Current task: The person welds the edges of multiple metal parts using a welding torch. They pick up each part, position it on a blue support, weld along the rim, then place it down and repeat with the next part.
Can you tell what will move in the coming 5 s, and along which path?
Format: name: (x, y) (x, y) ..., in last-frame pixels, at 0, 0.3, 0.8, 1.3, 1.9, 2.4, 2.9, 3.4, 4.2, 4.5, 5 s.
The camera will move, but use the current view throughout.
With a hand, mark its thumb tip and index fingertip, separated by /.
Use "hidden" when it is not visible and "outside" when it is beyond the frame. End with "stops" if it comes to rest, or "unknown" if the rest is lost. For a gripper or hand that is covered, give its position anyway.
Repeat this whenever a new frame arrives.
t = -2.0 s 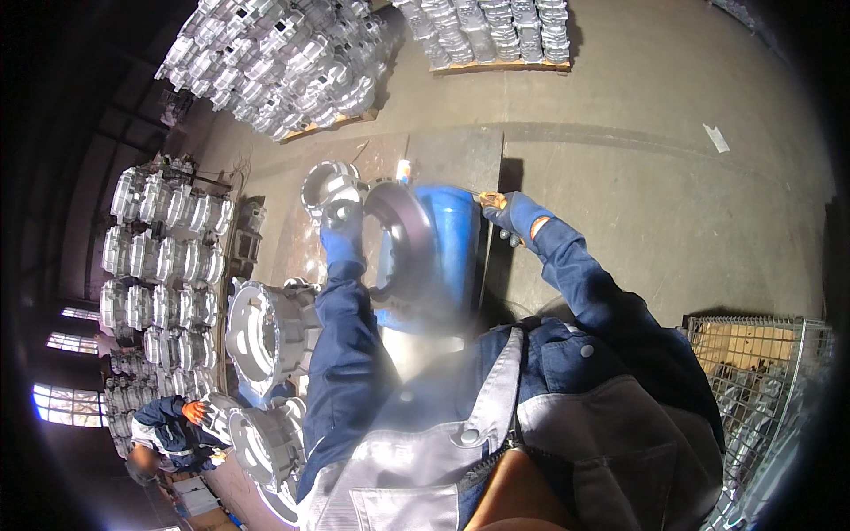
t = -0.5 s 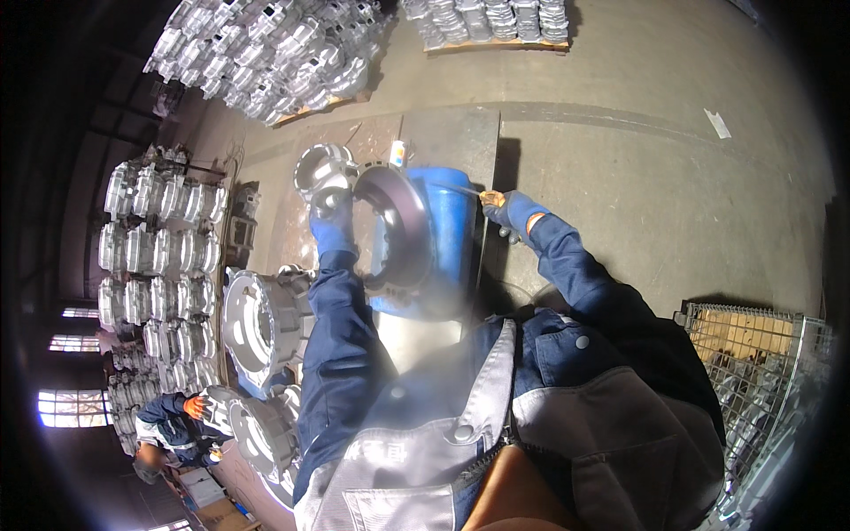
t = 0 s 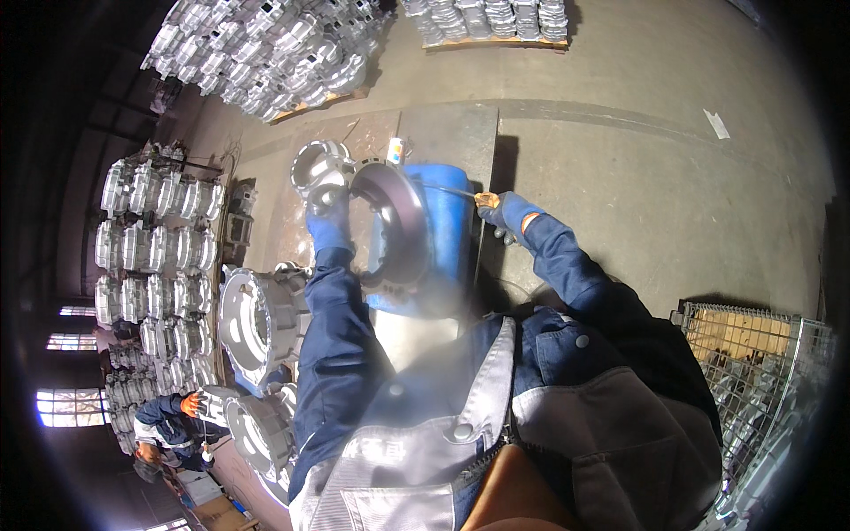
long metal file with orange handle: (470, 196) (469, 197) (478, 219) (497, 274) (487, 273) (467, 243) (451, 214) (449, 201) (455, 181) (461, 177) (461, 178)
left hand: (344, 190)/(335, 188) (343, 189)/(334, 186) (341, 188)/(331, 183) (343, 186)/(330, 180) (345, 186)/(333, 181) (326, 189)/(336, 185) (335, 191)/(338, 186) (335, 191)/(339, 187) (351, 188)/(339, 186) stops
right hand: (473, 200)/(487, 215) (474, 206)/(485, 216) (487, 227)/(499, 240) (520, 288)/(519, 281) (531, 297)/(519, 284) (508, 259)/(501, 251) (493, 234)/(493, 231) (481, 217)/(481, 216) (472, 198)/(472, 190) (471, 186)/(472, 179) (468, 185)/(473, 188)

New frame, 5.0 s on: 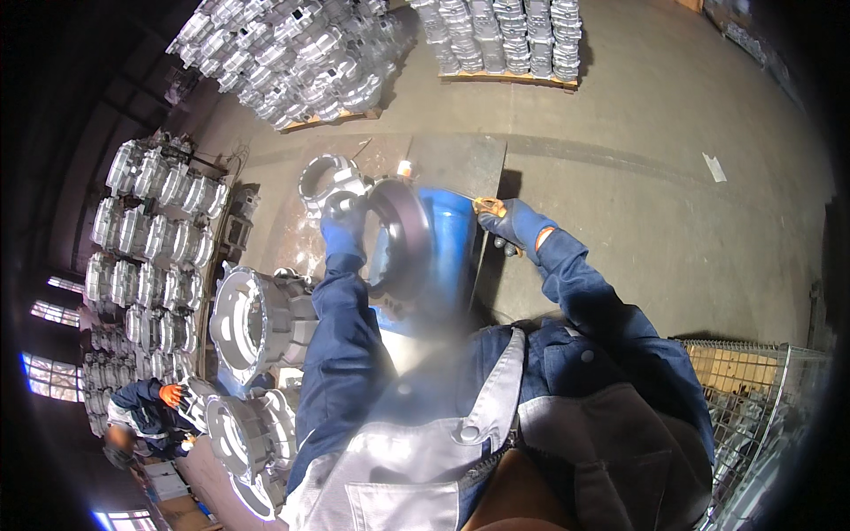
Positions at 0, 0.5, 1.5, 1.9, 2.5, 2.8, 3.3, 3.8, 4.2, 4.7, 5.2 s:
long metal file with orange handle: (470, 200) (475, 208) (475, 221) (486, 263) (422, 242) (474, 229) (415, 260) (528, 262) (571, 226) stops
round cast aluminum housing: (390, 240) (392, 242) (391, 243) (392, 249) (367, 282) (376, 304) (388, 287) (387, 286) (389, 278) (361, 236) (303, 163)
left hand: (363, 200)/(353, 195) (362, 200)/(351, 194) (355, 200)/(347, 195) (355, 204)/(344, 200) (300, 303)/(307, 298) (344, 353)/(347, 342) (385, 337)/(403, 320) (399, 342)/(379, 338) (412, 321)/(412, 320) (359, 252)/(346, 255) (302, 172)/(296, 177)
right hand: (477, 207)/(479, 212) (479, 209)/(484, 222) (479, 229)/(484, 238) (504, 274)/(514, 278) (445, 256)/(448, 252) (498, 243)/(506, 233) (432, 272)/(434, 253) (578, 258)/(576, 251) (601, 259)/(597, 253) (590, 267)/(590, 270) (569, 236)/(573, 244)

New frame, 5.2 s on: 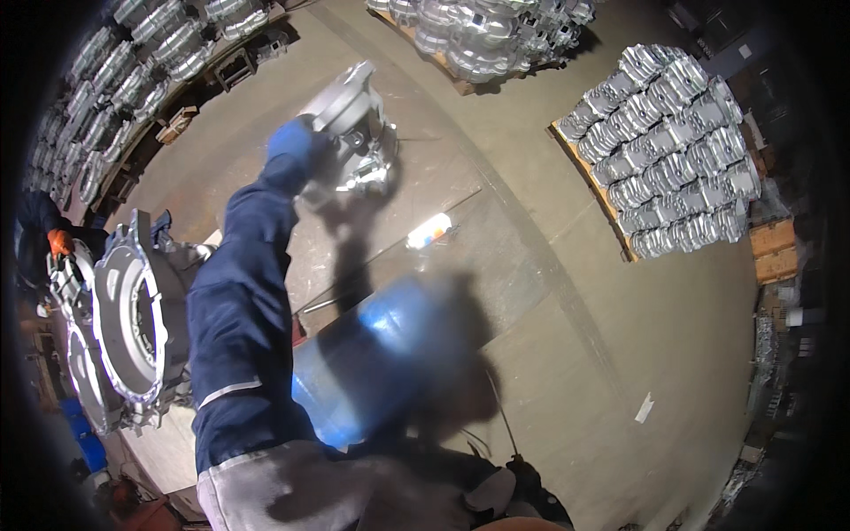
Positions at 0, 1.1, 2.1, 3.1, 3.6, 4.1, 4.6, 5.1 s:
long metal file with orange handle: (510, 435) (518, 394) (474, 448) (483, 487) (512, 475) (411, 470) (432, 449) (492, 492)
round cast aluminum housing: (139, 316) (139, 316) (136, 318) (365, 379) (340, 448) (350, 460) (344, 458) (360, 438)
left hand: (327, 141)/(316, 133) (314, 297)/(302, 278) (175, 304)/(174, 300) (378, 380)/(367, 359) (378, 467)/(372, 447) (364, 488)/(361, 472) (375, 447)/(372, 433) (387, 450)/(379, 442)
right hand: (507, 450)/(503, 450) (515, 431)/(509, 430) (468, 468)/(466, 468) (471, 501)/(477, 491) (493, 502)/(498, 490) (421, 491)/(433, 474) (443, 477)/(458, 466) (484, 516)/(488, 505)

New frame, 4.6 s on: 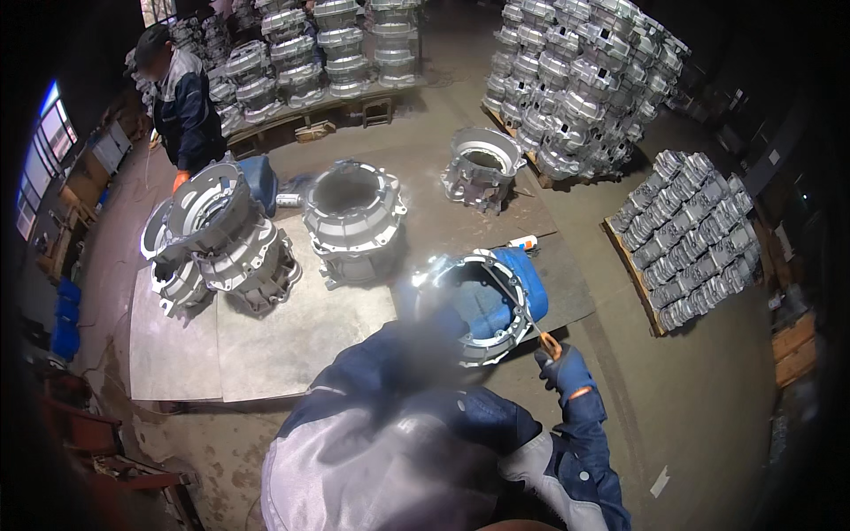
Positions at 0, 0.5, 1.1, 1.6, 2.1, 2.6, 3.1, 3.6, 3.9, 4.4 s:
long metal file with orange handle: (533, 323) (572, 381) (571, 381) (541, 307) (515, 316) (556, 318) (567, 400) (553, 383) (554, 394) (535, 371)
round cast aluminum housing: (470, 308) (475, 315) (486, 301) (489, 300) (480, 291) (479, 292) (472, 298) (478, 304) (479, 298) (472, 293)
left hand: (483, 328)/(484, 316) (477, 358)/(471, 352) (509, 342)/(501, 338) (488, 320)/(480, 314) (495, 323)/(489, 320) (476, 307)/(482, 292) (485, 337)/(483, 325) (484, 338)/(478, 328) (478, 329)/(473, 320) (461, 318)/(463, 309)
right hand: (536, 354)/(544, 356) (562, 414)/(563, 409) (557, 416)/(560, 408) (535, 321)/(547, 327) (516, 335)/(530, 340) (557, 345)/(571, 349) (563, 425)/(566, 431) (556, 405)/(565, 410) (552, 421)/(552, 430) (530, 394)/(536, 402)

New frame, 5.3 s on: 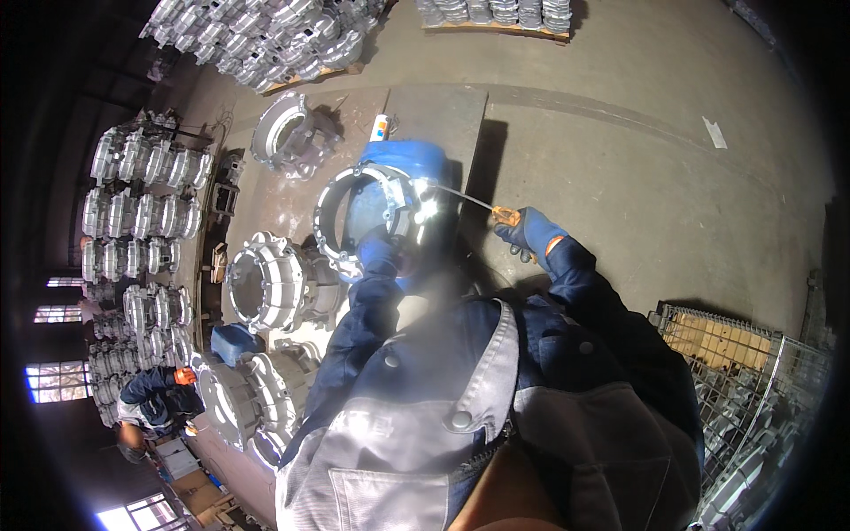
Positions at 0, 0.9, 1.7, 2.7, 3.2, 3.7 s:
long metal file with orange handle: (481, 203) (485, 225) (404, 175) (502, 213) (485, 226) (490, 209)
left hand: (393, 241)/(388, 235) (397, 237)/(391, 235) (379, 253)/(367, 238) (399, 242)/(388, 239) (393, 247)/(383, 240) (392, 246)/(386, 241)
right hand: (490, 233)/(491, 224) (501, 247)/(506, 247) (418, 191)/(435, 173) (522, 238)/(531, 241) (496, 250)/(497, 248) (502, 236)/(504, 236)

